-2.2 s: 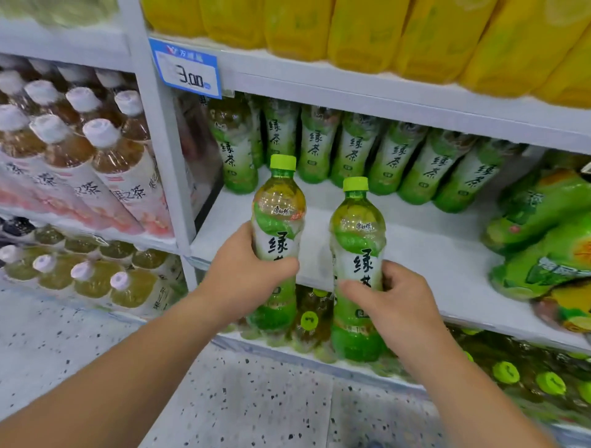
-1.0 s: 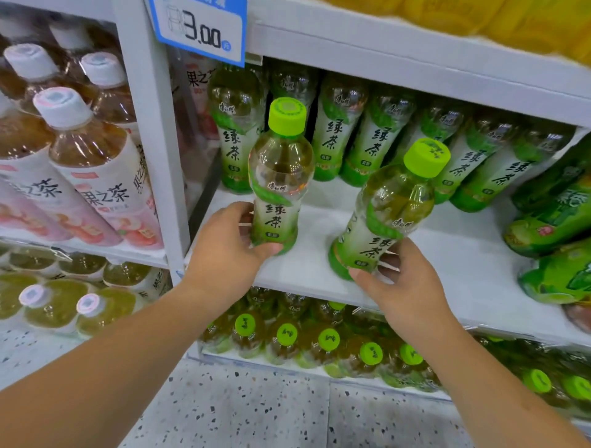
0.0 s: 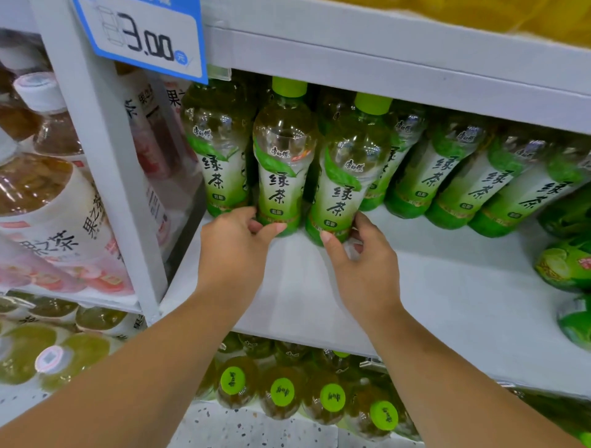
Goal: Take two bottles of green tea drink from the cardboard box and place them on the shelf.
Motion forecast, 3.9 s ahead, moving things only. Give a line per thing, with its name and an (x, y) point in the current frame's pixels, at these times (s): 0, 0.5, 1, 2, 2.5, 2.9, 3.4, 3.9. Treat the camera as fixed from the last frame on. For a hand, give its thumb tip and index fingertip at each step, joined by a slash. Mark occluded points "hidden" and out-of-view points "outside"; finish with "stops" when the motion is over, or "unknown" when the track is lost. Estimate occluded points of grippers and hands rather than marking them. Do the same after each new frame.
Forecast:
green tea bottle: (283, 159) (278, 157) (280, 157) (276, 175) (276, 175) (276, 175) (276, 175) hidden
green tea bottle: (349, 172) (342, 168) (342, 169) (330, 185) (330, 185) (330, 185) (330, 185) hidden
left hand: (279, 218)/(265, 229) (274, 213)/(264, 220) (277, 210)/(263, 225) (230, 318)/(238, 308) unknown
right hand: (324, 231)/(341, 207) (320, 228)/(341, 203) (322, 227)/(340, 206) (326, 333)/(343, 307) unknown

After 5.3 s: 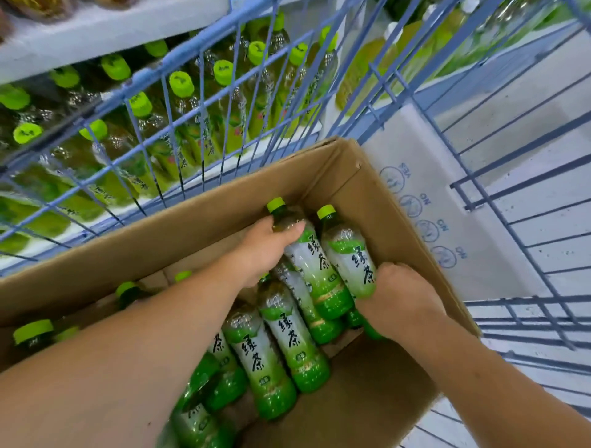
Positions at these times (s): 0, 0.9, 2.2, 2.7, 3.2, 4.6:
green tea bottle: (310, 259) (259, 303) hidden hidden hidden hidden
green tea bottle: (352, 265) (332, 287) hidden hidden hidden hidden
left hand: (307, 218)/(293, 217) (286, 292)/(257, 267) unknown
right hand: (364, 296)/(374, 292) (319, 302)/(333, 290) unknown

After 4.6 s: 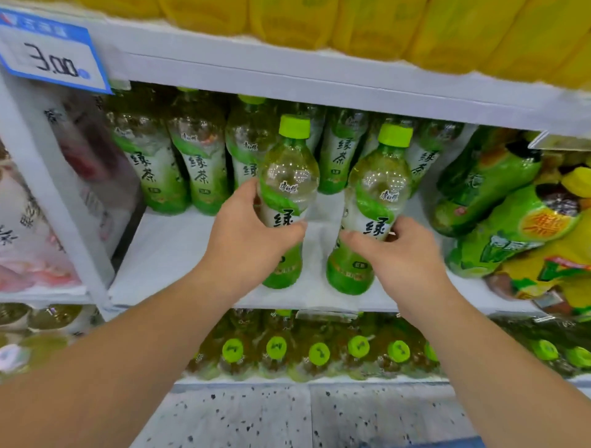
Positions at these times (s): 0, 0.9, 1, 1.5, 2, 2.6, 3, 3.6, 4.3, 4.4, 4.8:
green tea bottle: (286, 201) (301, 190) (304, 179) (306, 166) (301, 163) (302, 162) (300, 174) stops
green tea bottle: (371, 209) (377, 212) (373, 200) (362, 172) (353, 168) (352, 167) (346, 177) stops
left hand: (307, 221)/(289, 187) (307, 251)/(289, 221) (309, 242)/(292, 217) (310, 219)/(292, 217) (298, 217)/(284, 220) (297, 213)/(285, 220) (292, 214)/(274, 211) (269, 345)/(255, 316) unknown
right hand: (343, 231)/(358, 229) (341, 269)/(353, 242) (339, 259)/(351, 232) (333, 222)/(344, 202) (330, 214)/(346, 195) (327, 210)/(344, 196) (334, 217)/(348, 211) (367, 345)/(379, 317) unknown

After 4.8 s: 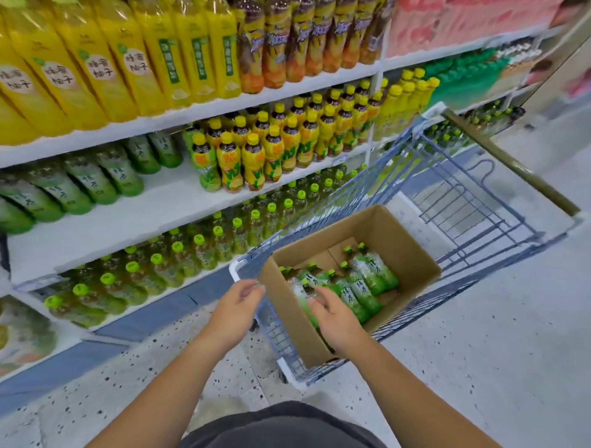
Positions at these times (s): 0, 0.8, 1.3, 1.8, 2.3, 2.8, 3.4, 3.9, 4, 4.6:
green tea bottle: hidden (299, 280) (299, 280) (305, 278) (325, 289) (321, 293) (322, 282) (283, 289) (257, 291) (115, 272)
green tea bottle: hidden (314, 287) (314, 287) (321, 285) (350, 295) (348, 298) (352, 279) (336, 279) (316, 278) (193, 251)
left hand: (262, 281)/(257, 276) (330, 267)/(309, 275) (321, 298)/(293, 292) (323, 309)/(296, 280) (321, 307)/(309, 294) (321, 308)/(304, 298) (332, 295)/(323, 290) (298, 303)/(288, 292) (278, 303)/(266, 295) (140, 274)/(125, 267)
right hand: (310, 297)/(315, 284) (363, 291)/(366, 286) (334, 277)/(337, 276) (332, 290)/(339, 282) (355, 311)/(357, 305) (347, 301)/(348, 303) (347, 288)/(346, 281) (324, 290)/(325, 284) (304, 292)/(307, 286) (162, 264)/(176, 257)

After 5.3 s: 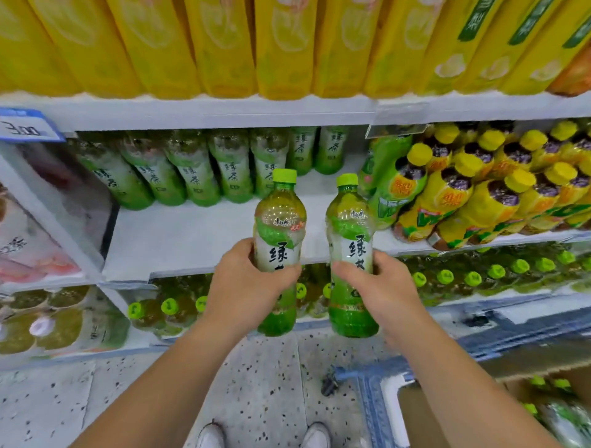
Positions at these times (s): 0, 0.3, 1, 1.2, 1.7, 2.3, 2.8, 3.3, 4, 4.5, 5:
green tea bottle: (278, 251) (286, 204) (299, 186) (299, 186) (307, 165) (309, 155) (308, 156) (309, 153) (307, 164) stops
green tea bottle: (351, 255) (344, 210) (352, 197) (352, 197) (349, 170) (349, 154) (348, 155) (346, 152) (342, 162) stops
left hand: (298, 267)/(281, 251) (302, 225)/(290, 209) (313, 219)/(296, 190) (298, 231)/(279, 209) (304, 207)/(291, 211) (305, 193)/(291, 195) (306, 189)/(293, 194) (307, 186)/(294, 194) (280, 234)/(282, 228) (219, 353)/(225, 329) outside/(244, 432)
right hand: (333, 263)/(338, 260) (327, 229)/(335, 218) (329, 227)/(342, 207) (327, 233)/(347, 217) (327, 206)/(339, 193) (328, 189)/(345, 183) (329, 187)/(348, 181) (328, 185)/(349, 179) (313, 231)/(316, 222) (286, 355)/(302, 325) outside

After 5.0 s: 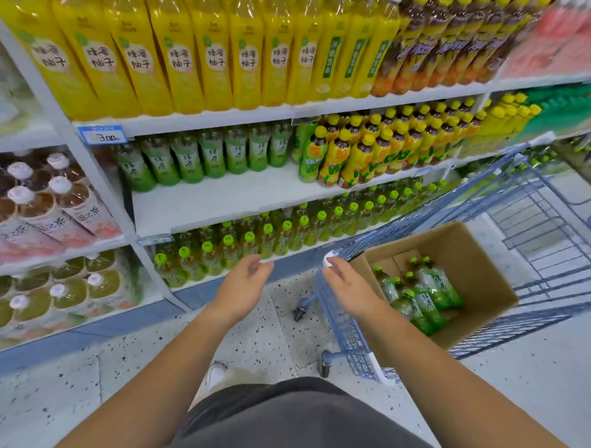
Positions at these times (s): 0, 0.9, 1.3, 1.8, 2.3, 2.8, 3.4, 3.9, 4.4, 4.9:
green tea bottle: hidden (383, 318) (383, 318) (381, 327) (379, 327) (384, 327) (382, 321) (386, 302) (390, 291) (343, 295)
green tea bottle: hidden (429, 295) (429, 295) (429, 295) (424, 297) (422, 298) (430, 297) (447, 293) (475, 292) (456, 300)
left hand: (273, 257)/(263, 251) (430, 300)/(408, 293) (433, 289)/(413, 288) (405, 323)/(389, 315) (415, 321)/(397, 315) (420, 313)/(405, 310) (421, 313)/(405, 307) (432, 301)/(421, 296) (452, 295)/(435, 286) (410, 315)/(396, 307)
right hand: (327, 268)/(330, 257) (470, 315)/(462, 306) (476, 296)/(470, 294) (437, 296)/(439, 297) (424, 303)/(433, 305) (419, 306)/(428, 298) (424, 305)/(422, 304) (441, 302)/(434, 299) (463, 301)/(459, 297) (445, 311)/(441, 303)

